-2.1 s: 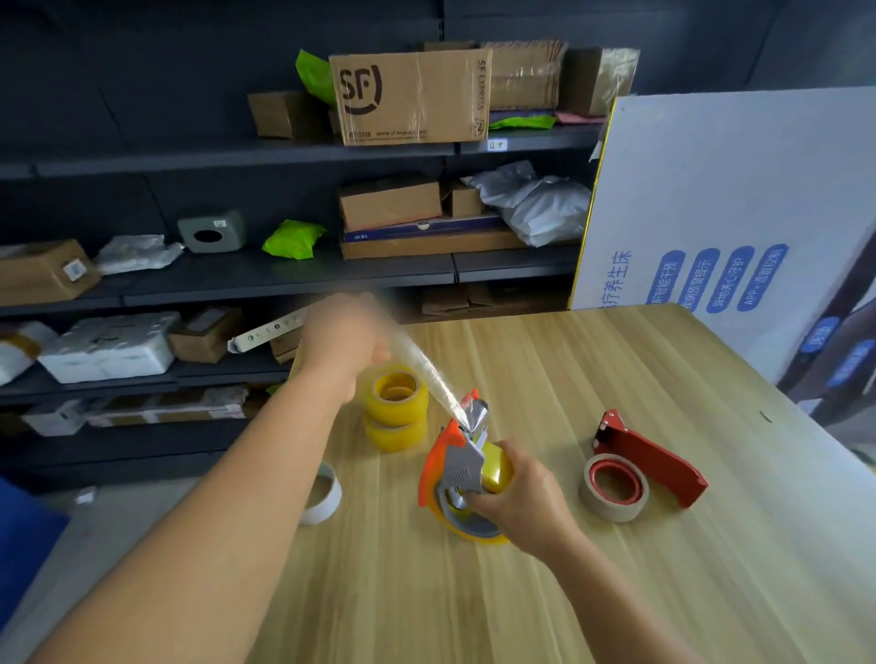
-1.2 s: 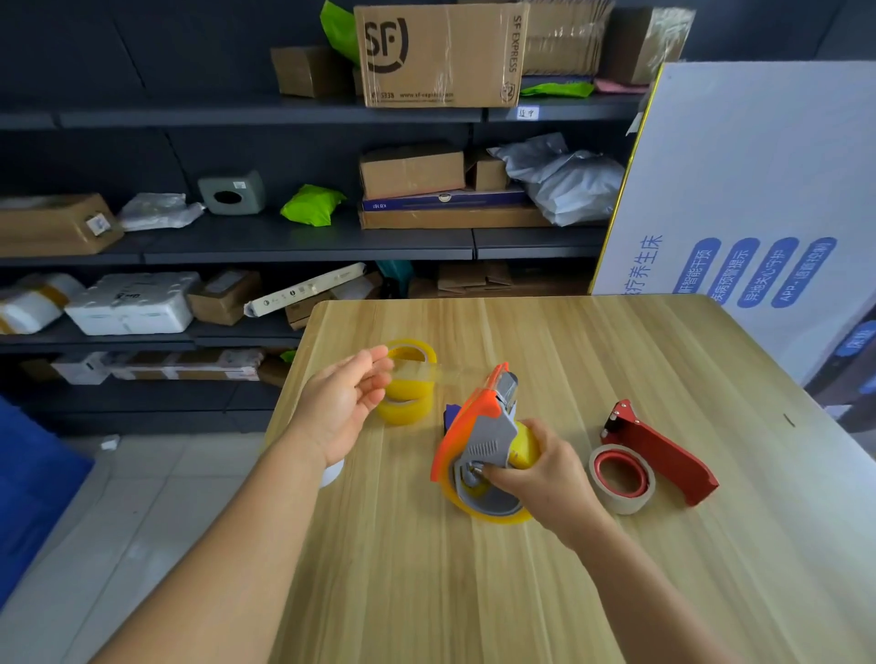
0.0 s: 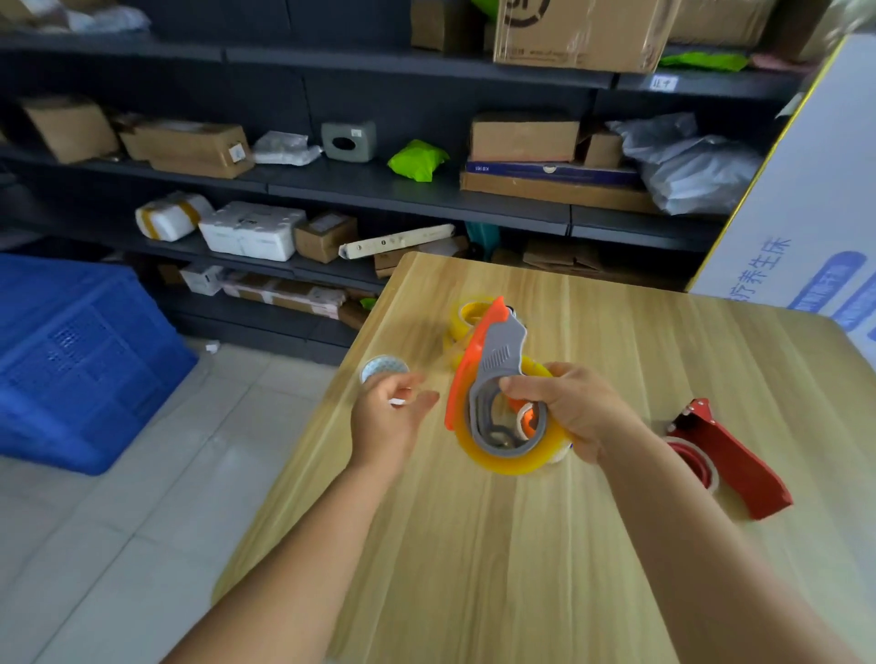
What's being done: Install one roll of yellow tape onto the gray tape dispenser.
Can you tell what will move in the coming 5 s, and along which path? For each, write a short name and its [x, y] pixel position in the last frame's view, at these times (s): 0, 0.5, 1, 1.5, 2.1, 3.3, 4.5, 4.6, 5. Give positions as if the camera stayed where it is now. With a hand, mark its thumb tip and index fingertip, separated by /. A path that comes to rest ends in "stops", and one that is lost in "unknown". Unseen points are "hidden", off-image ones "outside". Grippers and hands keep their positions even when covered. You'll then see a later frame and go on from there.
gray and orange tape dispenser with yellow tape: [498, 392] [469, 408] [402, 424] [362, 425] [361, 433] [380, 417] [398, 433] [394, 439] [373, 466]
left hand: [434, 387]/[426, 375] [397, 415]/[409, 397] [377, 485]/[372, 431] [345, 493]/[335, 436] [313, 459]/[306, 438] [278, 419]/[275, 398] [310, 461]/[317, 462] [316, 474]/[321, 476] [317, 508]/[326, 511]
right hand: [495, 388]/[507, 385] [466, 403]/[480, 395] [402, 401]/[413, 403] [365, 425]/[386, 380] [384, 411]/[385, 382] [400, 398]/[417, 361] [416, 412]/[433, 378] [409, 416]/[427, 383] [381, 436]/[401, 404]

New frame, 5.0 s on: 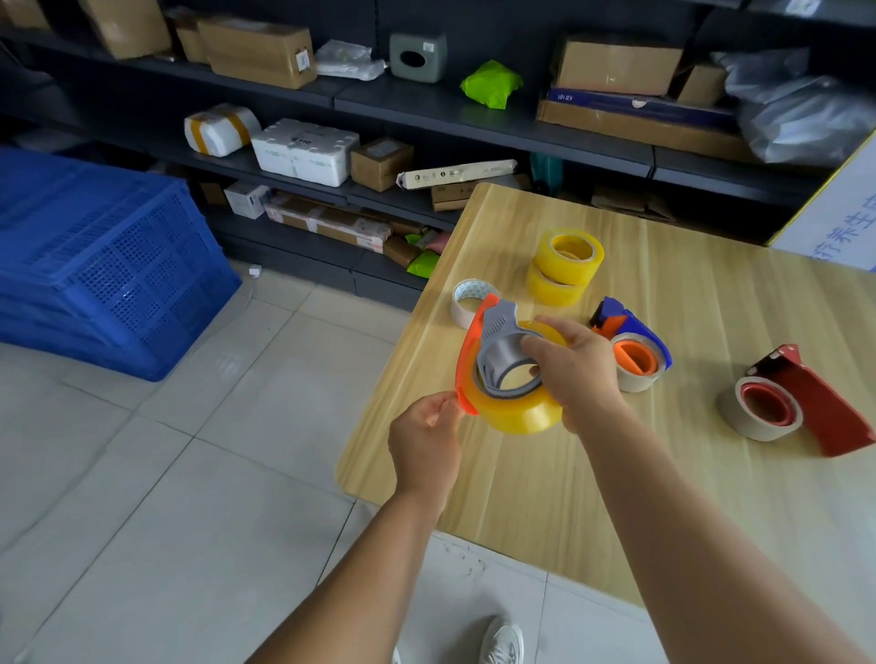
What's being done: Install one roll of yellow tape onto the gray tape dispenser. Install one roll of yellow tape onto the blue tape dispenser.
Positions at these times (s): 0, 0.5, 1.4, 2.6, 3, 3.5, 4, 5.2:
gray and orange tape dispenser with yellow tape: [505, 367] [470, 414] [430, 436] [431, 431] [430, 424] [429, 415] stops
nearly empty beige tape roll: [635, 363] [635, 363] [635, 363] [635, 363] [635, 363] [635, 363] [635, 358] [635, 344]
left hand: [457, 398]/[469, 401] [437, 465]/[443, 454] [428, 463]/[429, 468] [424, 450]/[413, 437] [491, 417]/[489, 351] [611, 385]/[618, 333] [639, 376]/[619, 348] [661, 379]/[624, 310]
right hand: [523, 338]/[536, 312] [476, 374]/[492, 357] [425, 384]/[452, 382] [431, 395]/[452, 374] [511, 390]/[544, 347] [644, 377]/[666, 346] [664, 367]/[647, 332] [633, 375]/[647, 310]

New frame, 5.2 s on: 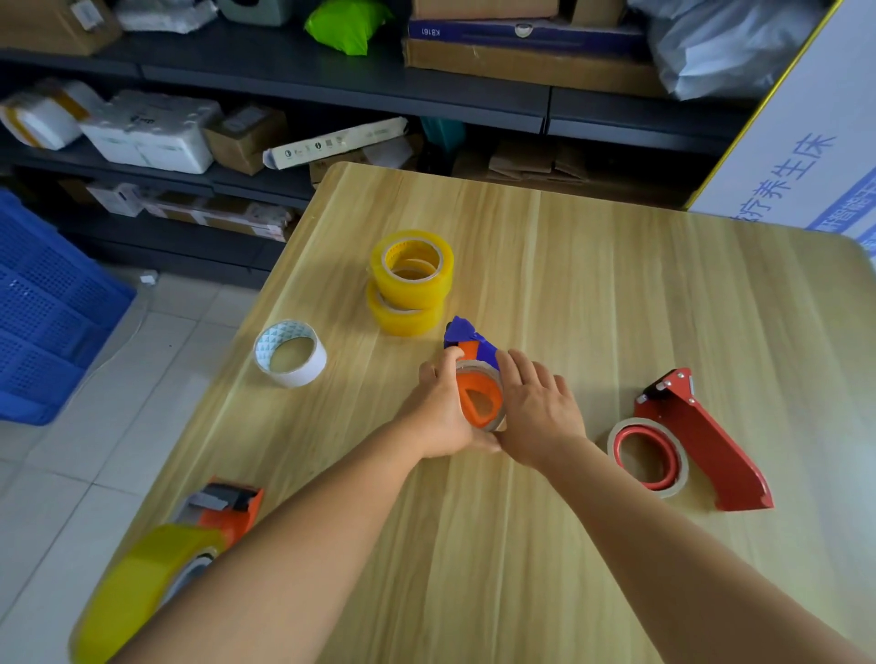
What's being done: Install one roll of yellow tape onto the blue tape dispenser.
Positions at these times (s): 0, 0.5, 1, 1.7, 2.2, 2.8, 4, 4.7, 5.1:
nearly empty beige tape roll: [478, 398] [457, 401] [417, 375] [292, 327] [345, 307] [353, 314] hidden [361, 361] [361, 361]
yellow tape roll: [412, 267] [412, 267] [412, 267] [412, 267] [412, 267] [412, 255] [376, 283] [406, 315] [419, 340]
left hand: [504, 448]/[467, 350] [454, 400]/[447, 365] [397, 342]/[403, 345] [310, 328]/[250, 298] [349, 302]/[319, 254] [365, 330]/[358, 311] [375, 311]/[349, 274] [378, 295]/[395, 235] [385, 307]/[403, 304]
right hand: [481, 436]/[496, 346] [450, 442]/[474, 344] [410, 417]/[437, 317] [296, 346]/[305, 286] [393, 301]/[396, 252] [405, 284]/[400, 257] [394, 330]/[384, 309] [426, 309]/[405, 294] [444, 318]/[411, 320]

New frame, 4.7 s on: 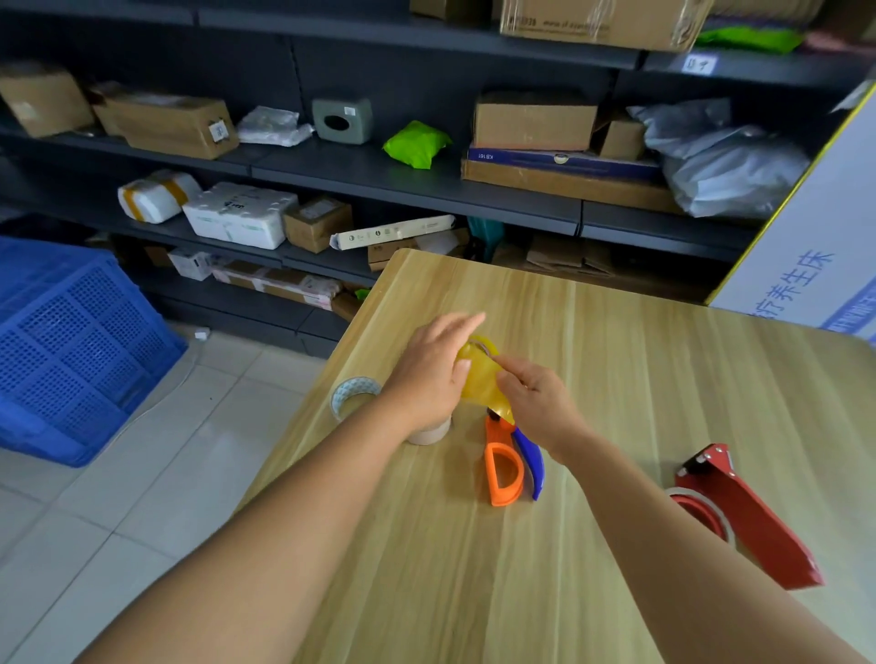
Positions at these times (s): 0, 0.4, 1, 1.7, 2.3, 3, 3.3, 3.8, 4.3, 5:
blue and orange tape dispenser: [511, 461] [511, 461] [511, 461] [511, 461] [511, 461] [511, 461] [511, 461] [524, 436] [547, 464] [556, 457]
yellow tape roll: [482, 375] [493, 397] [502, 434] [496, 449] [501, 478] [505, 479] [512, 463] [519, 465] [540, 497] [552, 495]
left hand: [463, 356]/[480, 310] [469, 366]/[483, 365] [467, 372]/[462, 390] [448, 388]/[450, 409] [483, 466]/[453, 428] [497, 463]/[478, 435] [499, 441]/[486, 423] [511, 440]/[507, 422] [535, 468]/[524, 458] [485, 495]/[508, 460]
right hand: [501, 371]/[481, 358] [515, 379]/[490, 378] [516, 391]/[508, 410] [497, 437]/[502, 398] [503, 439]/[500, 424] [501, 478]/[526, 419] [499, 464]/[536, 412] [561, 425]/[551, 434] [583, 449]/[575, 461] [503, 506]/[533, 447]

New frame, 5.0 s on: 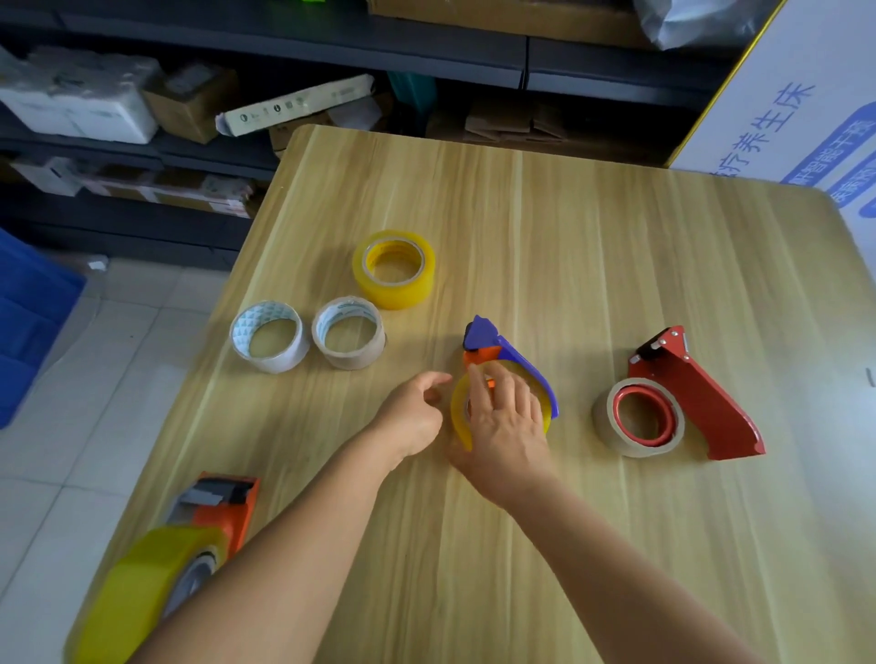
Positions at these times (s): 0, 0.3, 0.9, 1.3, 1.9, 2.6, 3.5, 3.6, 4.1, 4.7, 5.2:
blue and orange tape dispenser: [502, 367] [506, 374] [482, 413] [482, 447] [485, 432] [498, 414] [493, 415] [495, 408] [521, 387] [575, 347] [580, 337]
yellow tape roll: [500, 408] [511, 405] [511, 418] [502, 411] [505, 433] [510, 425] [497, 402] [501, 395] [525, 391] [565, 344] [562, 345]
left hand: [429, 416]/[452, 374] [443, 411]/[463, 379] [498, 383]/[498, 378] [484, 354]/[482, 363] [484, 326]/[474, 336] [459, 308]/[454, 322] [461, 303]/[456, 321] [452, 278]/[449, 296] [475, 227]/[481, 248] [485, 119]/[494, 147] [461, 122]/[486, 212]
right hand: [447, 426]/[476, 359] [478, 437]/[501, 367] [513, 423]/[498, 382] [483, 423]/[496, 381] [454, 417]/[492, 360] [465, 417]/[502, 368] [472, 401]/[506, 350] [483, 387]/[519, 351] [492, 397]/[528, 337] [554, 364]/[580, 320] [527, 357]/[568, 314]

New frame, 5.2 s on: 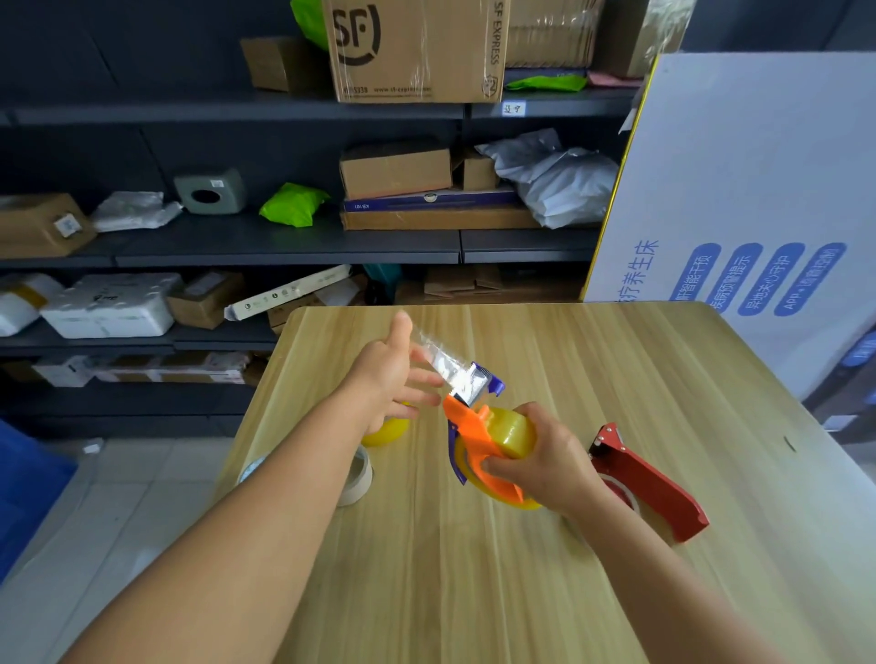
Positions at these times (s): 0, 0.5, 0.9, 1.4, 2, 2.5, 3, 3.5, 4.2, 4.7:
blue and orange tape dispenser: [478, 433] [481, 445] [476, 434] [478, 445] [484, 451] [483, 421] [483, 442] [499, 445] [484, 458] [483, 449]
yellow tape roll: [505, 449] [503, 467] [500, 451] [500, 459] [512, 457] [516, 427] [522, 439] [546, 442] [520, 469] [510, 459]
left hand: [404, 313]/[431, 362] [448, 307]/[467, 359] [483, 354]/[461, 361] [446, 376]/[437, 353] [454, 338]/[434, 312] [439, 304]/[423, 287] [421, 290]/[403, 271] [421, 293]/[423, 308] [398, 334]/[461, 374] [418, 331]/[482, 376]
right hand: [480, 463]/[506, 425] [470, 461]/[511, 396] [467, 451]/[508, 372] [458, 452]/[497, 387] [477, 466]/[506, 414] [492, 444]/[518, 383] [508, 470]/[514, 416] [526, 470]/[547, 419] [502, 498]/[511, 435] [486, 466]/[510, 410]

